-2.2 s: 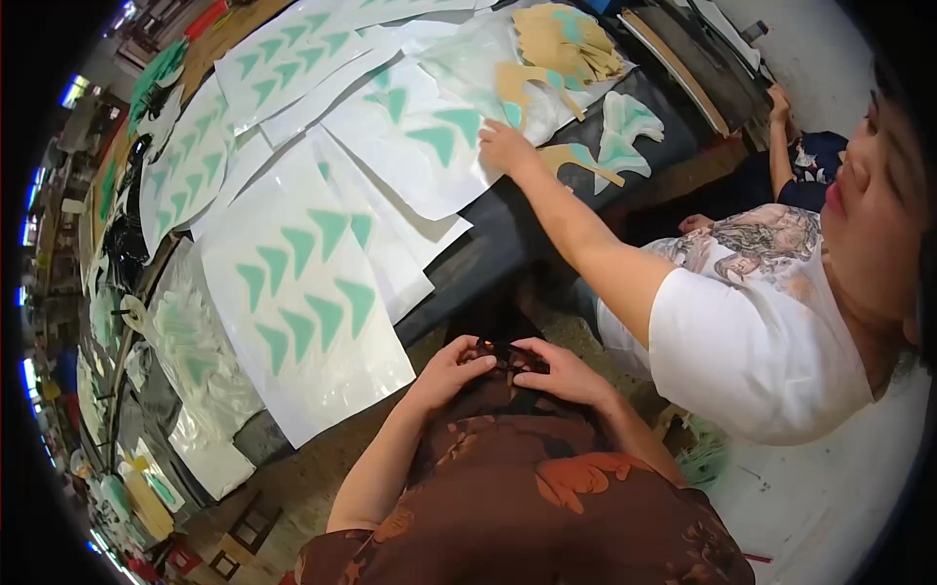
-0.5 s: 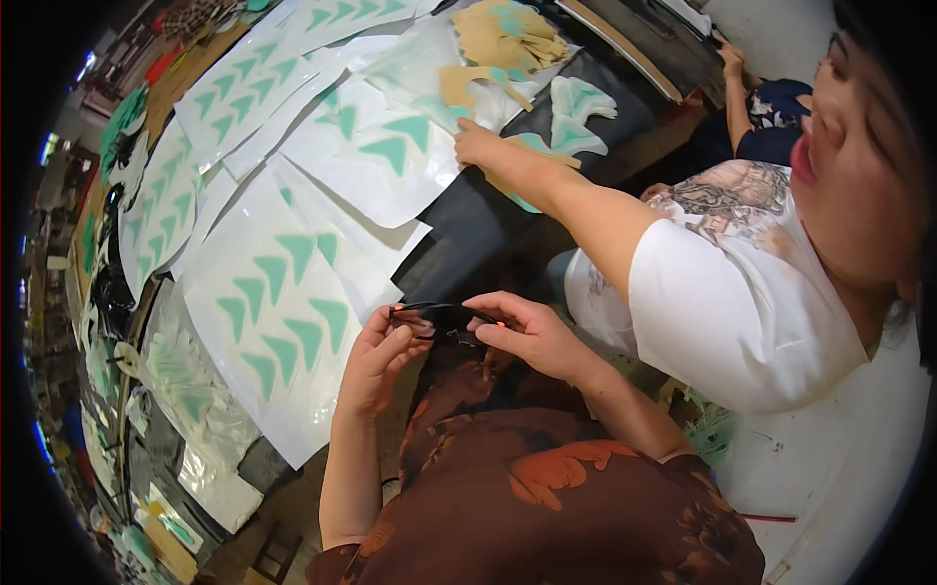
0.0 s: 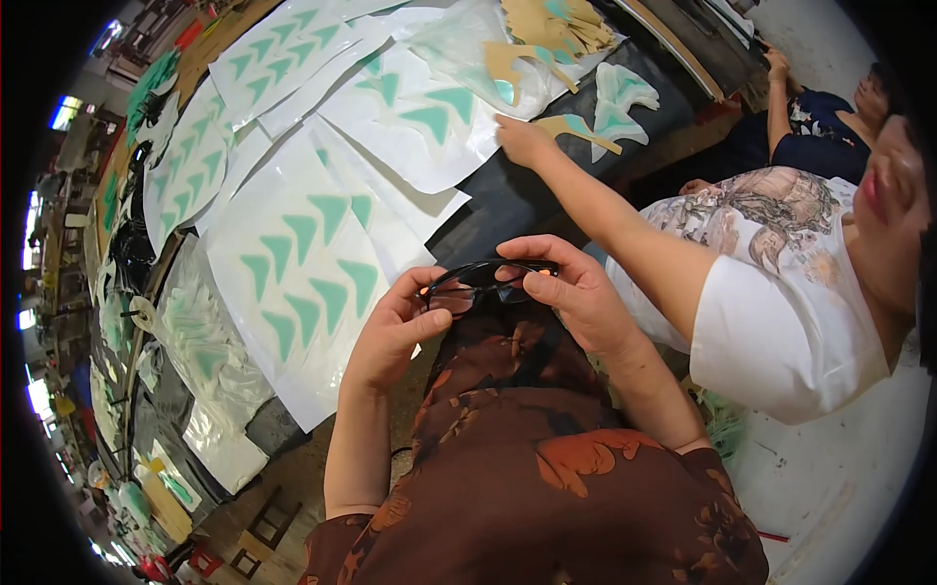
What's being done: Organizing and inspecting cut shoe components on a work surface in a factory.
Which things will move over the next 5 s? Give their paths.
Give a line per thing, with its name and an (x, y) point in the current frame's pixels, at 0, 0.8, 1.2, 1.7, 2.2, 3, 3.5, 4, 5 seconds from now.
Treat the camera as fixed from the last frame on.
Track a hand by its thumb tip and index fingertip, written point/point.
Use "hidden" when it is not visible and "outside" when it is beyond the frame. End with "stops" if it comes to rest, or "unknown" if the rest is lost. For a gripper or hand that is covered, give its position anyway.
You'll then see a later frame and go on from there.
dark-framed glasses: (488, 281) (512, 294) (534, 266) (581, 271) (610, 363) hidden hidden hidden hidden
left hand: (446, 311)/(447, 277) (478, 292)/(483, 292) (509, 291)/(506, 276) (403, 404)/(403, 413) (418, 399)/(424, 395) (440, 364)/(446, 359) (446, 359)/(453, 353) stops
right hand: (529, 279)/(512, 252) (528, 306)/(514, 283) (555, 262)/(542, 250) (605, 260)/(580, 248) (597, 359)/(591, 347) (589, 392)/(581, 382) (599, 402)/(591, 378) (613, 393)/(603, 380) (604, 393)/(598, 383)

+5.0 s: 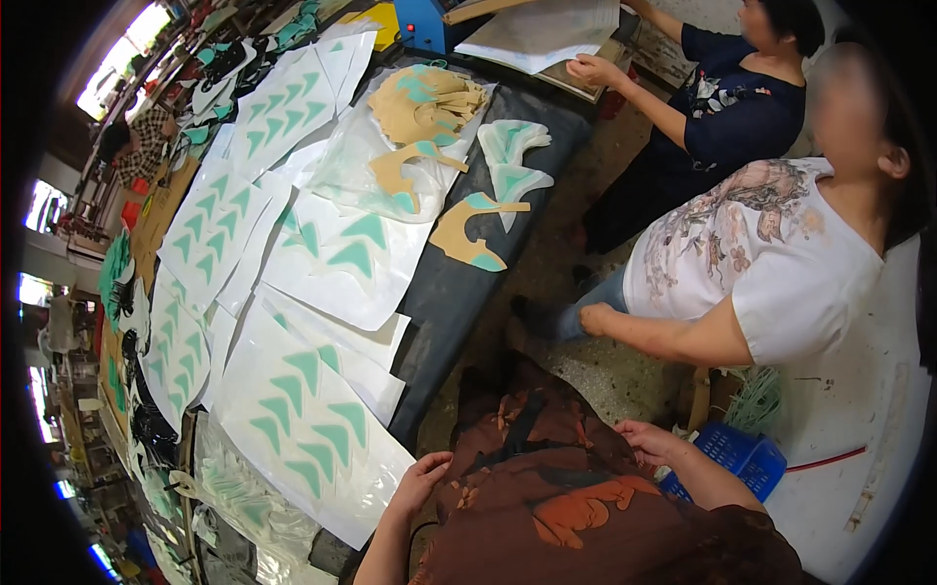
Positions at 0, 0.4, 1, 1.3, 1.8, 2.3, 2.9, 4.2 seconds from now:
left hand: (446, 466)/(452, 456) (444, 465)/(450, 455) (451, 457)/(456, 446) (455, 449)/(460, 439) (457, 442)/(461, 432) (452, 448)/(456, 435) stops
right hand: (619, 442)/(611, 434) (616, 441)/(606, 435) (628, 430)/(611, 417) (633, 416)/(615, 406) (641, 404)/(620, 392) (624, 408)/(614, 396) (617, 408)/(608, 396) (612, 404)/(603, 385)

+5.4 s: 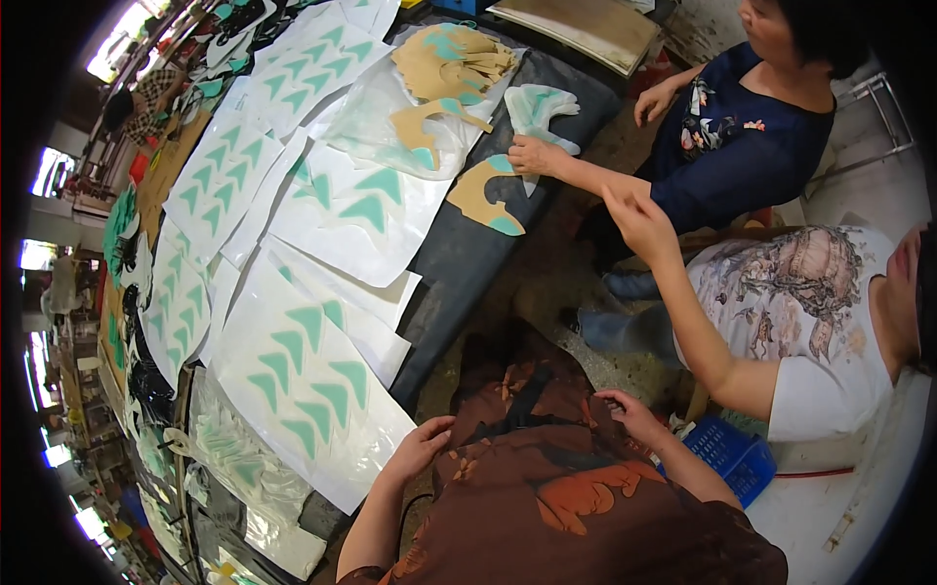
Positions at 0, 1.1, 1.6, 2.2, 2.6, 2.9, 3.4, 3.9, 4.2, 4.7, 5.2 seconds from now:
left hand: (450, 434)/(456, 420) (451, 429)/(457, 416) (452, 427)/(457, 413) (454, 429)/(458, 415) (460, 423)/(463, 408) (462, 416)/(465, 401) (458, 409)/(461, 394) (459, 408)/(461, 392) (458, 408)/(461, 392) (454, 418)/(457, 402) (455, 409)/(458, 393)
right hand: (606, 415)/(598, 397) (610, 413)/(599, 394) (608, 413)/(599, 394) (616, 397)/(611, 388) (601, 401)/(598, 398) (606, 398)/(602, 392) (601, 388)/(595, 386) (599, 387)/(594, 386) stops

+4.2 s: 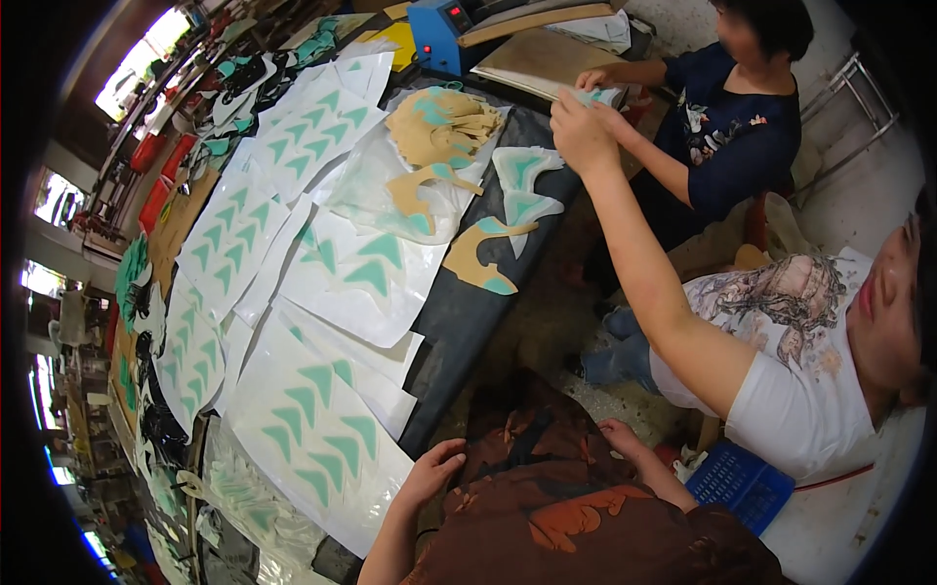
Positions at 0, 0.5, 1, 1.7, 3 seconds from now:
left hand: (463, 458)/(465, 442) (459, 467)/(462, 452) (460, 458)/(462, 443) (458, 453)/(460, 439) (476, 419)/(479, 411)

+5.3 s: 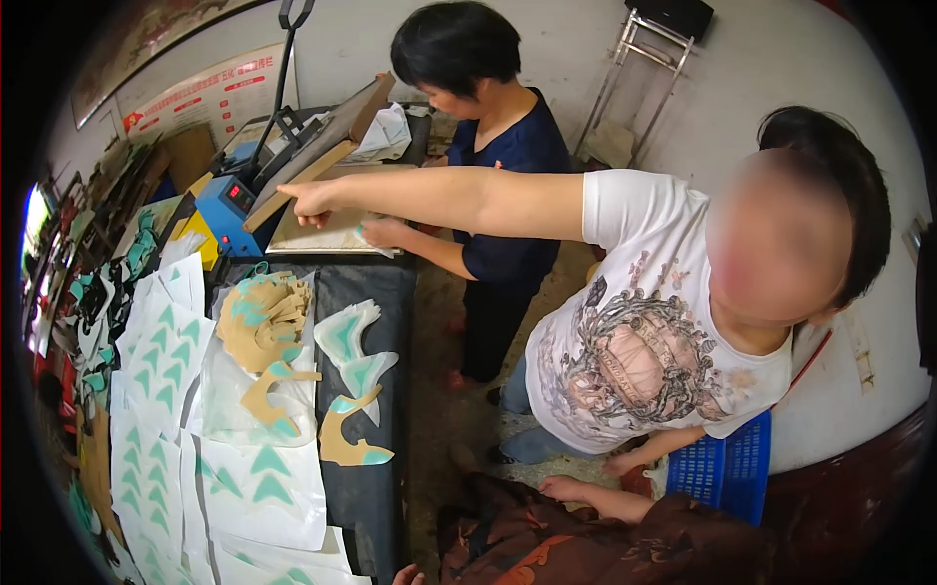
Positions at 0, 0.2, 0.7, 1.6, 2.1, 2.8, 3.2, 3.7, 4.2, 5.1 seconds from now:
left hand: (416, 572)/(412, 563) (412, 571)/(407, 560) (423, 584)/(416, 575) outside/(417, 577) (420, 583)/(411, 574) outside/(418, 583) outside outside/(417, 583) (408, 575)/(400, 569) (412, 570)/(407, 565)
right hand: (542, 496)/(540, 494) (541, 497)/(540, 493) (541, 495)/(537, 494) (547, 501)/(545, 504) (541, 499)/(538, 499) (537, 505)/(533, 500) (536, 508)/(532, 505) (527, 505)/(524, 502) (517, 480)/(511, 477) (499, 466)/(494, 462)

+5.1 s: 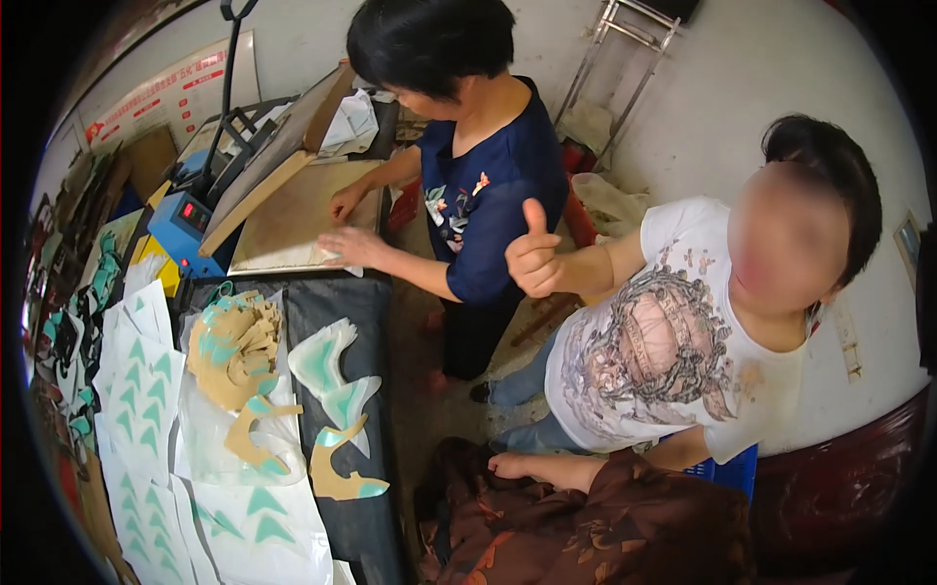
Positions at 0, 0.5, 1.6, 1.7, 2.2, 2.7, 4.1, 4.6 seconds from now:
left hand: outside/(417, 582) outside/(420, 583) outside outside (458, 527)/(454, 522) (494, 532)/(487, 529) (486, 513)/(481, 509) (486, 510)/(480, 507)
right hand: (496, 473)/(489, 470) (497, 485)/(491, 479) (489, 468)/(484, 464) (490, 461)/(485, 457) (525, 403)/(521, 402) (513, 397)/(511, 397) (512, 388)/(511, 389) (510, 386)/(510, 388)

